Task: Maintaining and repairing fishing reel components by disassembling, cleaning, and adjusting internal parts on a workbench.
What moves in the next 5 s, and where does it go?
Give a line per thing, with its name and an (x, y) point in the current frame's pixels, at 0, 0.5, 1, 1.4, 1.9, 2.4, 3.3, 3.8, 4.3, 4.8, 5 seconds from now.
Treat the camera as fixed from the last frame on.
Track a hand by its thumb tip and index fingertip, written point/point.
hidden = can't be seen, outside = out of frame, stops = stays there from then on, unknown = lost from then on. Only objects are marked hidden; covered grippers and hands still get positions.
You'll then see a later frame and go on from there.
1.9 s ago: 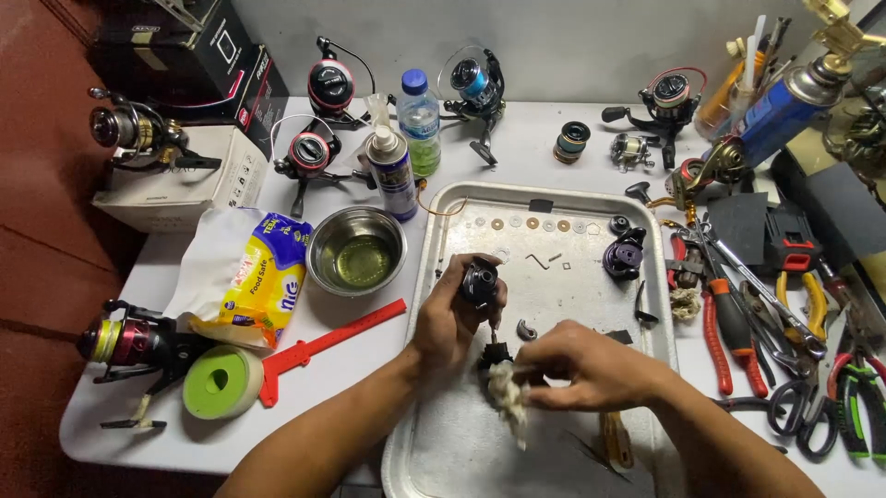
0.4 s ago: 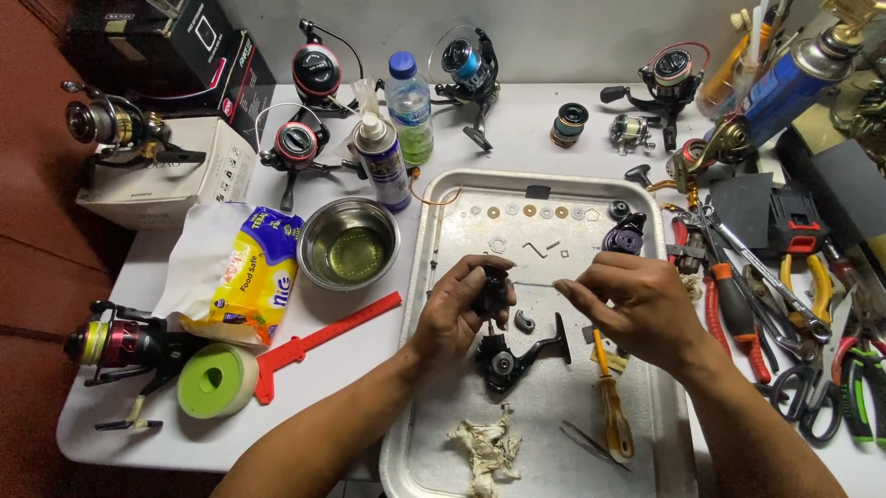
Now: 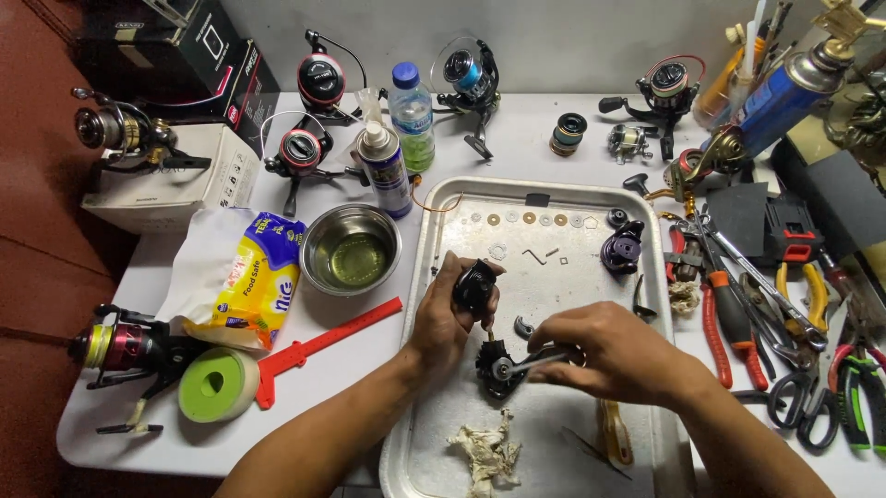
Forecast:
black reel side cover: (473, 289) (473, 295) (479, 296) (494, 303) (488, 291) (489, 296) (506, 301) (516, 312) (501, 294) (495, 291) (491, 289)
stained white rag: (485, 452) (485, 452) (486, 415) (517, 307) (542, 312) (440, 445) stops
thin pink-handled screwdriver: (543, 360) (501, 461) (517, 401) (536, 279) (556, 285) (528, 335) (545, 285) (539, 303) (569, 269) (589, 279) (585, 283)
left hand: (447, 255)/(496, 267) (442, 256)/(490, 280) (464, 264)/(504, 274) (495, 289)/(516, 268) (467, 265)/(500, 258) (467, 269)/(505, 271) (486, 289)/(506, 272) (521, 329)/(517, 289) (489, 282)/(514, 263) (474, 276)/(501, 268) (468, 274)/(498, 266)
right hand: (529, 376)/(535, 361) (511, 464)/(470, 422) (498, 415)/(515, 404) (514, 311)/(513, 288) (560, 322)/(541, 311) (523, 348)/(523, 353) (543, 321)/(541, 295) (538, 325)/(543, 325) (571, 297)/(555, 268) (590, 308)/(586, 273) (594, 314)/(586, 279)

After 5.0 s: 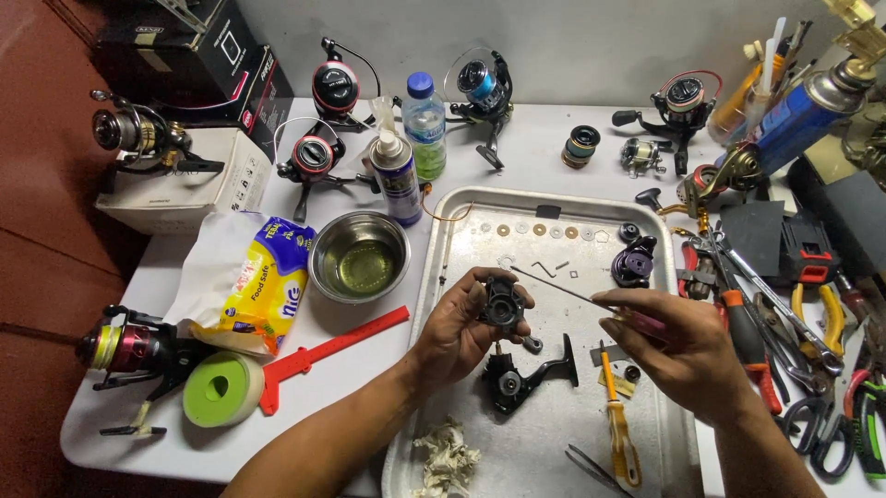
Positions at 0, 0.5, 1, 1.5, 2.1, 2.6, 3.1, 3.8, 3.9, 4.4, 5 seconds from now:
black reel side cover: (501, 304) (488, 312) (486, 317) (481, 314) (484, 321) (485, 318) (470, 318) (460, 325) (462, 330) (470, 365) (477, 356)
stained white rag: (446, 459) (446, 459) (446, 459) (446, 459) (446, 459) (446, 459) (436, 460) (583, 283) (571, 285) (503, 391) (587, 296)
thin pink-handled screwdriver: (598, 302) (583, 321) (580, 328) (594, 318) (591, 324) (597, 300) outside (597, 265) (587, 276) (517, 374) (614, 295)
left hand: (479, 288)/(509, 281) (464, 269)/(525, 289) (457, 266)/(529, 302) (452, 262)/(520, 296) (458, 267)/(502, 303) (454, 263)/(505, 298) (431, 261)/(499, 310) (423, 265)/(493, 319) (423, 265)/(494, 321) (419, 295)/(499, 367) (435, 284)/(509, 338)
right hand: (607, 334)/(599, 297) (599, 341)/(587, 323) (591, 341)/(579, 332) (608, 323)/(597, 318) (607, 328)/(596, 328) (611, 317)/(597, 316) (443, 474)/(448, 464) (599, 299)/(602, 294) (582, 296)/(578, 291) (510, 384)/(501, 363) (596, 302)/(599, 285)

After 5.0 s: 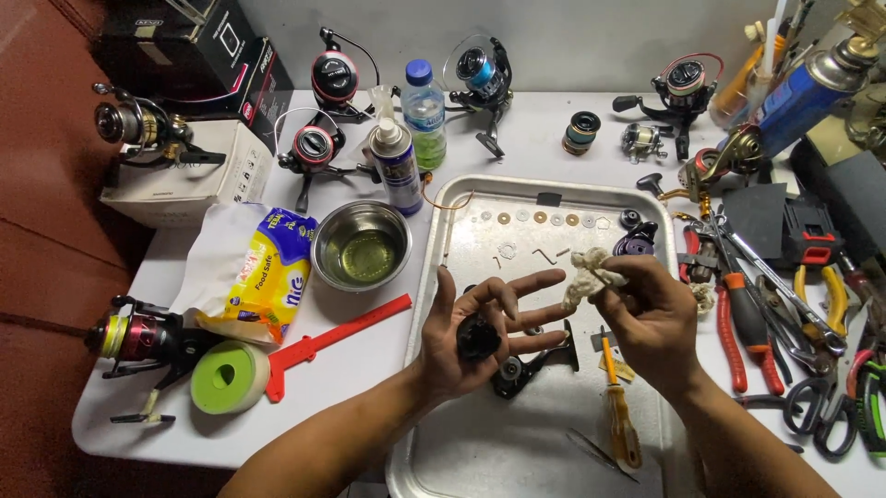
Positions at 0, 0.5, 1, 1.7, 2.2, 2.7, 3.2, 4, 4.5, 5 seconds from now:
black reel side cover: (478, 338) (479, 347) (495, 370) (500, 376) (501, 373) (483, 372) (469, 345) (524, 292) stops
stained white rag: (587, 278) (577, 297) (525, 337) (513, 299) (509, 311) (531, 282) (499, 341) (580, 280) (563, 303) (566, 292)
thin pink-handled screwdriver: (613, 277) (576, 296) (538, 317) (535, 284) (541, 277) (548, 270) (485, 312) (583, 249) (558, 274) (563, 275)
left hand: (436, 268)/(510, 319) (467, 288)/(530, 320) (460, 307)/(568, 295) (458, 349)/(575, 331) (446, 342)/(566, 332) (502, 343)/(555, 283) (481, 326)/(498, 237) (506, 283)/(527, 280) (515, 288)/(528, 277) (530, 307)/(525, 283)
right hand: (596, 284)/(599, 268) (589, 301)/(572, 292) (544, 340)/(549, 323) (531, 304)/(550, 298) (526, 315)/(542, 305) (549, 290)/(562, 288) (493, 345)/(494, 332) (580, 279)/(575, 254) (560, 303)/(548, 283) (564, 300)/(563, 274)

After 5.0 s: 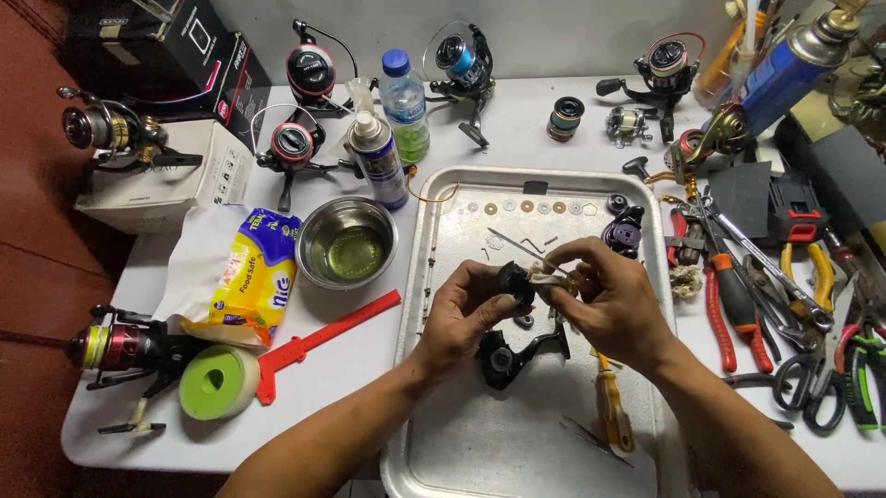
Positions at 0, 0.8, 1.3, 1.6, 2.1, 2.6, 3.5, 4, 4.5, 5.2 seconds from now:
black reel side cover: (514, 285) (514, 287) (516, 288) (508, 282) (509, 285) (508, 284) (507, 288) (513, 300) (515, 297) (525, 314)
stained white rag: (551, 281) (547, 287) (546, 293) (542, 289) (538, 284) (536, 283) (535, 297) (531, 292) (542, 329) (540, 307)
thin pink-handled screwdriver: (548, 264) (537, 270) (535, 261) (530, 269) (528, 276) (528, 272) (526, 283) (531, 287) (525, 300) (526, 292)
left hand: (515, 298)/(510, 274) (529, 309)/(525, 265) (529, 312)/(523, 270) (519, 302)/(515, 263) (525, 307)/(519, 266) (522, 306)/(515, 264) (510, 288)/(512, 255) (518, 296)/(523, 265) (528, 317)/(526, 278) (523, 298)/(538, 285)
right hand: (549, 289)/(547, 263) (536, 283)/(531, 275) (540, 283)/(529, 279) (534, 284)/(524, 270) (536, 279)/(525, 273) (536, 278)/(526, 276) (534, 302)/(524, 288) (542, 296)/(533, 289) (537, 313)/(526, 310) (536, 306)/(529, 293)

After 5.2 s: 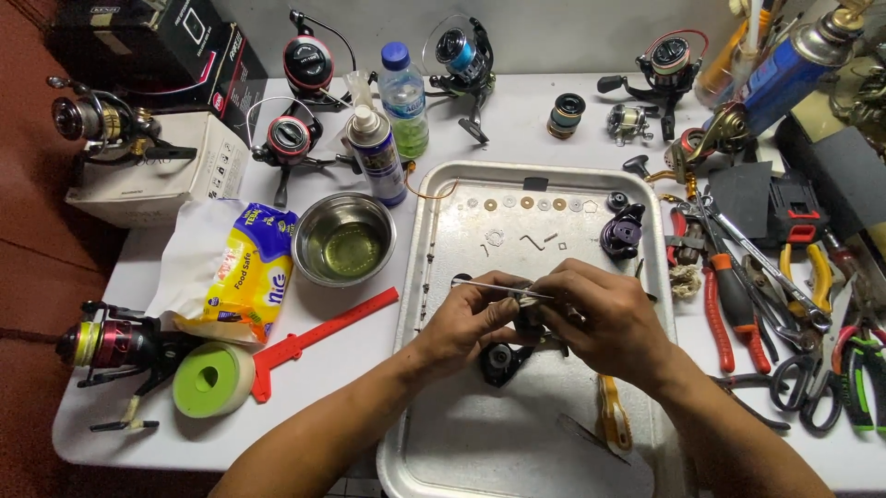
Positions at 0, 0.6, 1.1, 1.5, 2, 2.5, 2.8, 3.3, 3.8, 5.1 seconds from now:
black reel side cover: (525, 314) (517, 293) (514, 288) (519, 295) (514, 296) (515, 289) (513, 288) (513, 292) (505, 294) (507, 287)
stained white rag: (540, 307) (535, 301) (535, 326) (553, 303) (534, 307) (534, 305) (534, 307) (538, 322) (540, 324) (532, 321)
thin pink-handled screwdriver: (526, 292) (527, 293) (523, 295) (550, 260) (528, 289) (530, 280) (522, 277) (525, 281) (526, 282) (528, 288)
left hand: (523, 298)/(538, 284) (524, 310)/(524, 264) (522, 305)/(519, 268) (511, 297)/(519, 267) (520, 299)/(528, 267) (525, 308)/(519, 258) (528, 313)/(520, 264) (529, 316)/(521, 268) (529, 311)/(519, 271) (523, 306)/(516, 268)
right hand: (536, 306)/(529, 293) (534, 304)/(530, 294) (528, 321)/(524, 320) (550, 282)/(544, 267) (535, 299)/(528, 286) (534, 288)/(531, 281) (528, 290)/(525, 281) (523, 294)/(520, 284) (529, 292)/(525, 294) (525, 300)/(520, 284)

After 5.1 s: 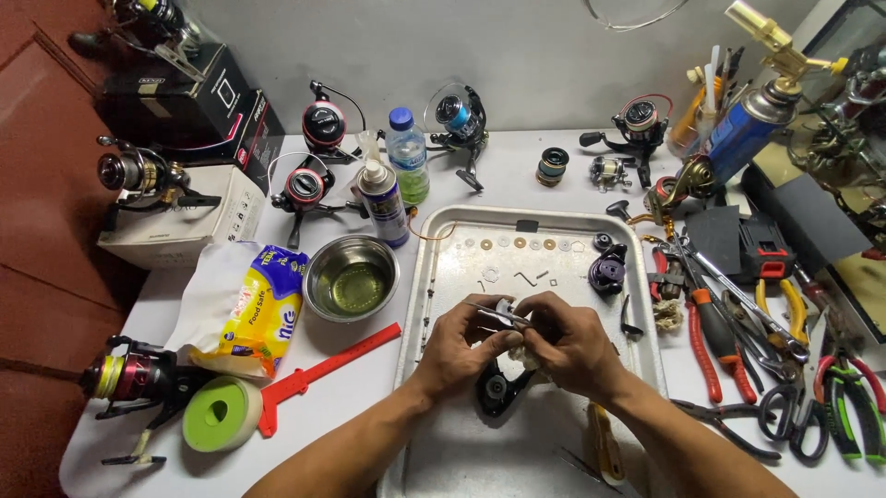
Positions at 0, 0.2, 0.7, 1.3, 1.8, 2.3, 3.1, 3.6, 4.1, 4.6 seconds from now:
black reel side cover: (501, 320) (505, 324) (507, 322) (502, 319) (508, 329) (495, 316) (489, 329) (503, 316) (495, 315) (482, 324)
stained white rag: (526, 353) (530, 355) (545, 355) (538, 362) (521, 331) (564, 350) (486, 456) stops
thin pink-handled screwdriver: (521, 321) (520, 323) (539, 297) (521, 318) (523, 338) (578, 308) (519, 313) (524, 296) (534, 287) (551, 276)
left hand: (517, 337)/(509, 302) (518, 341)/(509, 305) (517, 343)/(514, 303) (510, 329)/(506, 297) (500, 312)/(521, 311) (481, 304)/(507, 289) (471, 289)/(501, 288) (487, 315)/(504, 293) (480, 320)/(508, 292) (464, 315)/(504, 296)
right hand: (518, 331)/(513, 317) (516, 333)/(509, 323) (525, 323)/(520, 324) (524, 340)/(508, 327) (539, 325)/(514, 320) (557, 316)/(539, 315) (515, 334)/(501, 312) (521, 319)/(516, 310) (535, 306)/(519, 308) (556, 292)/(540, 294)

